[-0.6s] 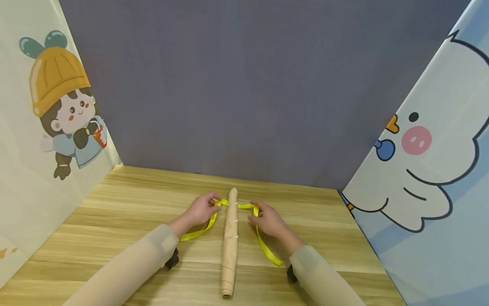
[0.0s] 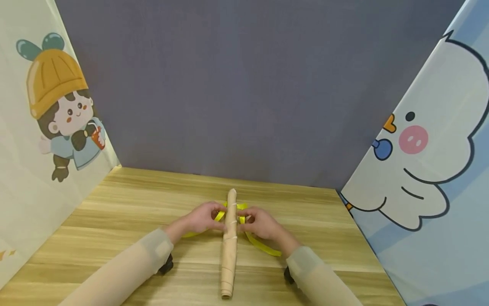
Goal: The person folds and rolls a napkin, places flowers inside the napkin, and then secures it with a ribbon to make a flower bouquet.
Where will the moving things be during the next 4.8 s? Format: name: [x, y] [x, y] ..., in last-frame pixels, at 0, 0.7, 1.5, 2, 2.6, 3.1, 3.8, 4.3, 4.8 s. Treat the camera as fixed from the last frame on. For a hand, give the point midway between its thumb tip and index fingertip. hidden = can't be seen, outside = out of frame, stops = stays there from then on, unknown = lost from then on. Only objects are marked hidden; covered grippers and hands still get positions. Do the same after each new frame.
rolled beige napkin: [230, 240] [231, 240] [231, 239] [231, 239] [231, 239] [232, 237] [232, 236] [235, 234] [238, 233]
yellow ribbon: [238, 207] [238, 207] [238, 213] [237, 215] [239, 220] [240, 224] [240, 225] [244, 226] [249, 227]
left hand: [229, 221] [230, 235] [227, 240] [228, 240] [229, 251] [229, 250] [228, 254] [229, 257] [227, 261]
right hand: [238, 223] [235, 233] [237, 243] [236, 243] [236, 249] [235, 252] [234, 256] [234, 256] [240, 261]

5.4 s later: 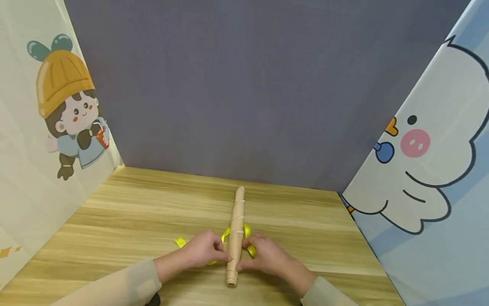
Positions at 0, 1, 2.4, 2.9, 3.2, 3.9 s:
left hand: [228, 263] [208, 225] [182, 215] [180, 214] [191, 209] [212, 221]
right hand: [241, 263] [269, 234] [295, 231] [301, 229] [301, 223] [273, 225]

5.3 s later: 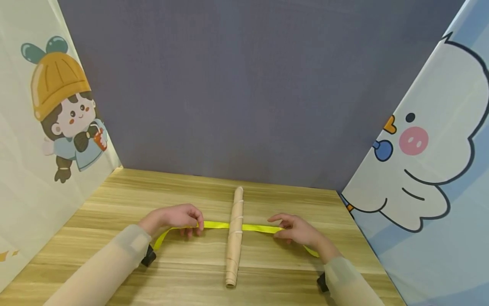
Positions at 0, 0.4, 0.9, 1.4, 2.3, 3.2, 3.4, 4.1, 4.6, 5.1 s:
yellow ribbon: [243, 227] [243, 228] [243, 229] [243, 229] [244, 226] [243, 211] stops
left hand: [199, 231] [201, 221] [208, 218] [216, 211] [230, 208] [238, 205] [238, 207] [243, 209] stops
right hand: [274, 230] [283, 230] [276, 227] [272, 222] [259, 206] [245, 198] [243, 198] [240, 196] [248, 199] [253, 202]

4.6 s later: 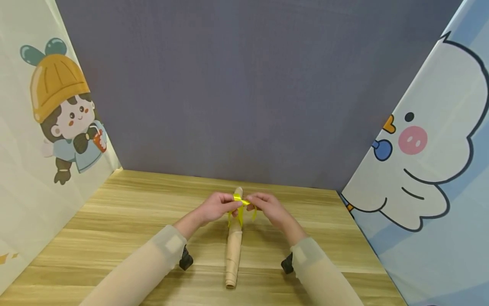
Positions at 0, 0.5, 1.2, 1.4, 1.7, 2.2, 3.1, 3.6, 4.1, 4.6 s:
right hand: [248, 200] [253, 203] [255, 203] [257, 200] [258, 199] [257, 200] [257, 201] [252, 209] [242, 219] [249, 218]

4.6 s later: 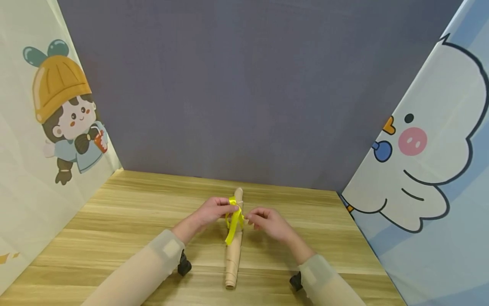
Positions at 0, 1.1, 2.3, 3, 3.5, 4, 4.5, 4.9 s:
left hand: [237, 212] [243, 210] [241, 215] [240, 214] [241, 210] [241, 208] [229, 208] [221, 214]
right hand: [249, 219] [245, 216] [246, 218] [245, 219] [245, 218] [248, 213] [254, 216] [265, 221]

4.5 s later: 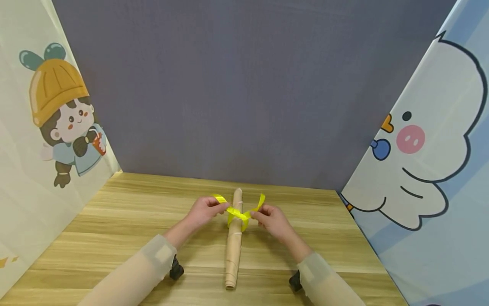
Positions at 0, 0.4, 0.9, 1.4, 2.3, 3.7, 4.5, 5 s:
yellow ribbon: [239, 216] [240, 221] [240, 224] [238, 224] [239, 225] [237, 226] stops
left hand: [228, 209] [220, 214] [210, 218] [203, 222] [202, 218] [227, 230] [229, 236] [227, 243]
right hand: [253, 216] [264, 221] [275, 227] [279, 228] [279, 230] [248, 229] [248, 223] [248, 223]

